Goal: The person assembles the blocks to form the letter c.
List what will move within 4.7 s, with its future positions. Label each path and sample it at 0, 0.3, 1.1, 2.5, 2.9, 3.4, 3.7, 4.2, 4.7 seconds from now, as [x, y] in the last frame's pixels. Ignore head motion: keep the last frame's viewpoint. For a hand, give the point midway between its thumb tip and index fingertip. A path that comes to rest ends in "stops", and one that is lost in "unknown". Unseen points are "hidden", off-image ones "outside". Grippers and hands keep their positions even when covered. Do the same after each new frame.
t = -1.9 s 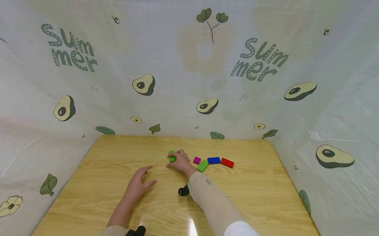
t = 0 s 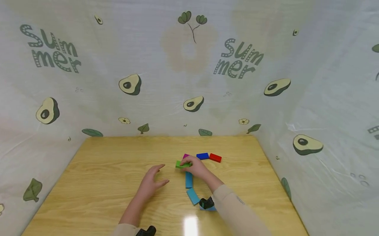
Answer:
green rectangular block: [182, 165] [194, 169] [212, 181] [223, 197] stops
left hand: [166, 175] [177, 178] [193, 181] [196, 186] [196, 186] unknown
right hand: [180, 170] [193, 175] [211, 186] [224, 203] stops

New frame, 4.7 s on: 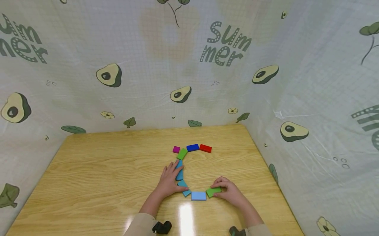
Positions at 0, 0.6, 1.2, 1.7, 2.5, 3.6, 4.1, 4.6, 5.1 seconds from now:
right hand: [213, 194] [213, 195] [213, 195] [213, 195] [214, 188] [188, 156] [178, 151] [175, 152] [173, 152]

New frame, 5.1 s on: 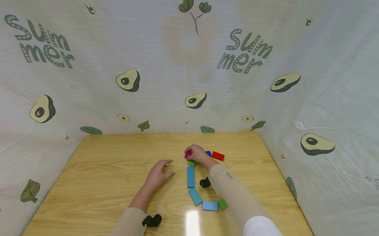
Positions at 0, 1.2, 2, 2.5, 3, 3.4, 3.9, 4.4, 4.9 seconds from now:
small magenta block: [188, 155] [203, 158] [217, 168] [225, 176] [231, 182] [234, 187] [236, 190] stops
left hand: [174, 169] [190, 174] [197, 181] [199, 184] unknown
right hand: [186, 157] [200, 160] [216, 171] [223, 178] [229, 185] [233, 189] [235, 194] stops

